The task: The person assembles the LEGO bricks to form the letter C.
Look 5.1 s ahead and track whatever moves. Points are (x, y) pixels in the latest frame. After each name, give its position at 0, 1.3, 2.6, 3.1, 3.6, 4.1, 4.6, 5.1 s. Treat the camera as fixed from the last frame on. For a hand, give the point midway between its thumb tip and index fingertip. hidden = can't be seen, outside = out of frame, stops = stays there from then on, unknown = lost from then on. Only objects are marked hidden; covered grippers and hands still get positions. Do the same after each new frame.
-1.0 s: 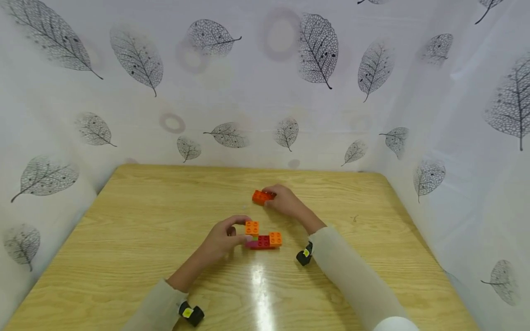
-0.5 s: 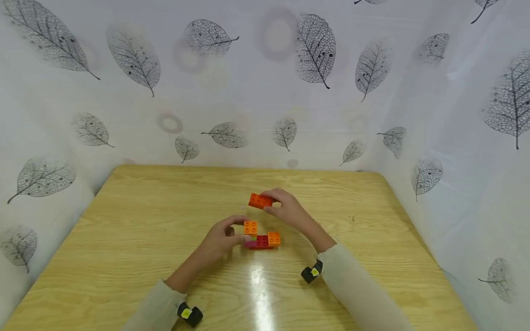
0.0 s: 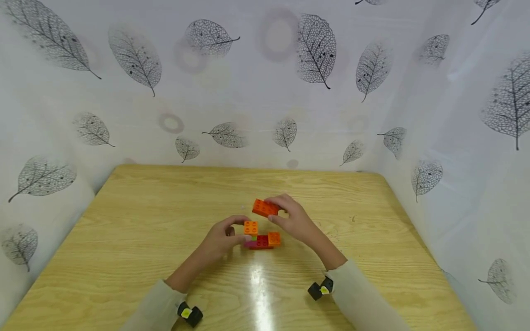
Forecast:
long orange LEGO brick: (266, 209) (264, 224) stops
right hand: (265, 210) (265, 225) stops

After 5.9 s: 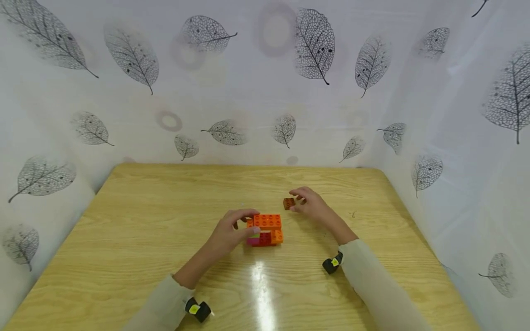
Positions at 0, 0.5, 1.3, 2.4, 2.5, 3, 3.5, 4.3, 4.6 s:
small brown LEGO brick: (289, 203) (290, 203) (286, 215) (286, 226) stops
right hand: (289, 200) (287, 205) (281, 218) (279, 229) stops

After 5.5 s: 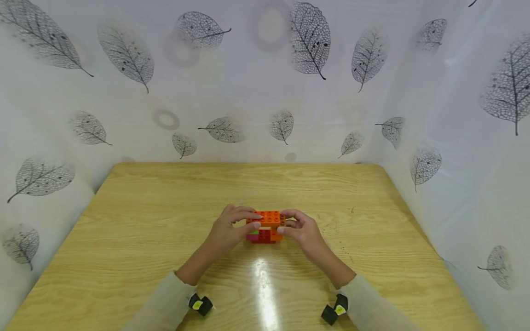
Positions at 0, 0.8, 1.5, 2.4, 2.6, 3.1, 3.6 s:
long orange LEGO brick: (267, 218) (267, 219) (267, 219) (267, 205) (266, 199) (266, 194) (265, 201)
small brown LEGO brick: (281, 222) (281, 222) (282, 222) (281, 213) (279, 207) (276, 202) (274, 206)
left hand: (261, 222) (261, 223) (250, 225) (251, 214) (251, 207) (250, 201) (252, 205)
right hand: (278, 223) (277, 224) (282, 227) (281, 212) (280, 206) (277, 200) (276, 205)

